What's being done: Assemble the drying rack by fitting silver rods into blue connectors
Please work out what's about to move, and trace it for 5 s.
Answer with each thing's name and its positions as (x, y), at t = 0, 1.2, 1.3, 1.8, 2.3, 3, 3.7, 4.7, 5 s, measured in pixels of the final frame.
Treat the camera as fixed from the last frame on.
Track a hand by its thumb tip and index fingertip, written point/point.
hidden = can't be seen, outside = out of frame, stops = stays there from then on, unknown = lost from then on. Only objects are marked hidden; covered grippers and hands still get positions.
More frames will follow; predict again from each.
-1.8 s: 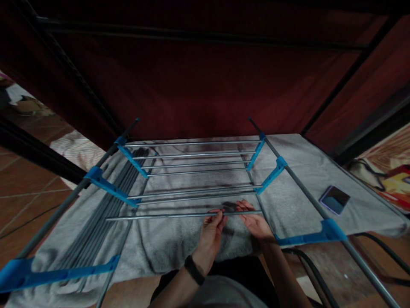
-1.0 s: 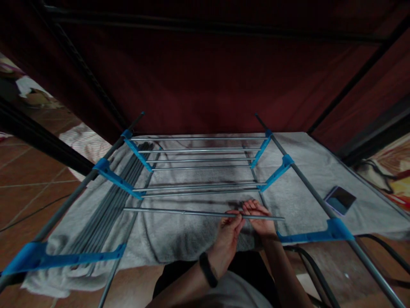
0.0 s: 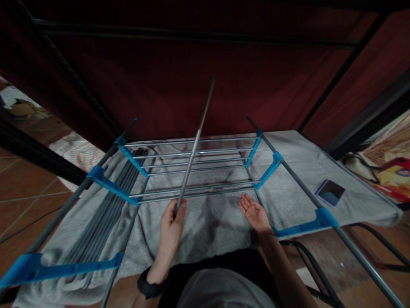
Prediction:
silver metal rod: (194, 150) (194, 217) (194, 217) (196, 213) (198, 209) (194, 205) (186, 193) stops
left hand: (186, 204)/(186, 205) (182, 226)/(184, 221) (182, 226)/(184, 220) (185, 221)/(187, 217) (186, 219)/(188, 215) (184, 213)/(185, 208) (180, 199)/(182, 191) (180, 195)/(183, 190) (181, 194)/(183, 190)
right hand: (250, 201)/(249, 196) (243, 187)/(245, 183) (243, 186)/(245, 184) (251, 188)/(254, 188) (265, 184)/(271, 176) (264, 185)/(272, 174) stops

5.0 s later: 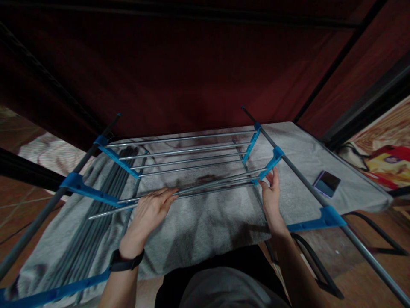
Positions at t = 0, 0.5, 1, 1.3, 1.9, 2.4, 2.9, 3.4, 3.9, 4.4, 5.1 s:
right hand: (261, 181)/(273, 167) (260, 181)/(271, 169) (251, 189)/(257, 180) (237, 188)/(237, 185) (220, 186)/(219, 183) (254, 172)/(254, 171) (265, 166)/(259, 166) (263, 166)/(262, 166) (258, 170)/(259, 169) (255, 172)/(256, 172) (251, 171)/(255, 172)

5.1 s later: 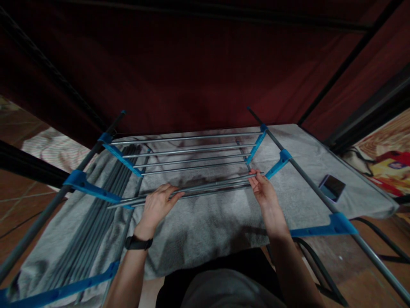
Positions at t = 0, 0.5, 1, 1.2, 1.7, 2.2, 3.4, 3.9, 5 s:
left hand: (182, 193)/(177, 193) (183, 192)/(177, 193) (183, 193)/(177, 193) (182, 193)/(177, 194) (156, 195)/(156, 194) (157, 193)/(156, 194) (157, 194)/(155, 198) stops

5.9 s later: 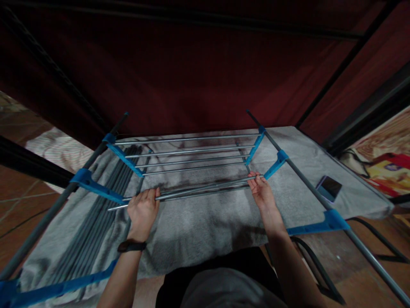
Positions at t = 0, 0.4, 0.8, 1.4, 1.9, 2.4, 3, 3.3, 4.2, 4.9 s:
left hand: (158, 194)/(156, 198) (158, 193)/(157, 198) (158, 194)/(157, 198) (158, 194)/(157, 199) (158, 194)/(156, 198) (158, 194)/(157, 198) (158, 193)/(157, 197) (160, 192)/(158, 194) (167, 196)/(163, 192) (164, 198)/(158, 195)
right hand: (256, 177)/(259, 177) (256, 177)/(260, 177) (257, 176)/(259, 178) (256, 177)/(260, 177) (257, 177)/(260, 177) (258, 177)/(260, 178) (259, 175)/(261, 175) (262, 173)/(262, 173) (265, 172)/(260, 175) (269, 179)/(273, 169)

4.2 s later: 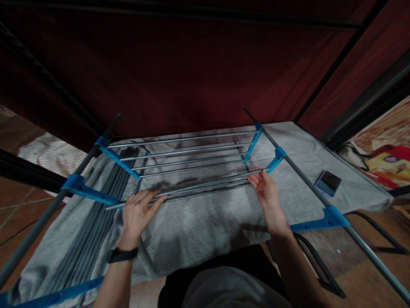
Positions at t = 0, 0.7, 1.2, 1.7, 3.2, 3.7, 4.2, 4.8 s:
silver metal rod: (187, 189) (184, 190) (184, 187) (188, 186) (192, 184) stops
left hand: (164, 198)/(160, 194) (161, 200)/(155, 198) (160, 197)/(155, 196) (162, 195)/(157, 195) (70, 192)/(100, 197) (61, 202)/(97, 196) unknown
right hand: (263, 170)/(259, 173) (267, 177)/(271, 166) (266, 178)/(272, 167) (256, 186)/(263, 178) (225, 180)/(228, 180) (217, 179)/(215, 179) (213, 178)/(212, 179) (213, 178)/(213, 179)

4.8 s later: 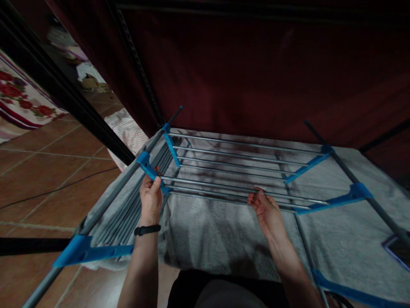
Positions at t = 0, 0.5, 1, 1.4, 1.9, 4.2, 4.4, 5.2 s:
left hand: (161, 177)/(158, 172) (146, 174)/(157, 171) (147, 175)/(158, 175) (147, 174)/(158, 175) (156, 172)/(158, 174) stops
right hand: (260, 191)/(256, 191) (259, 191)/(255, 190) (259, 191)/(256, 194) (260, 191)/(256, 194) (279, 193)/(275, 192) (295, 192)/(288, 196) stops

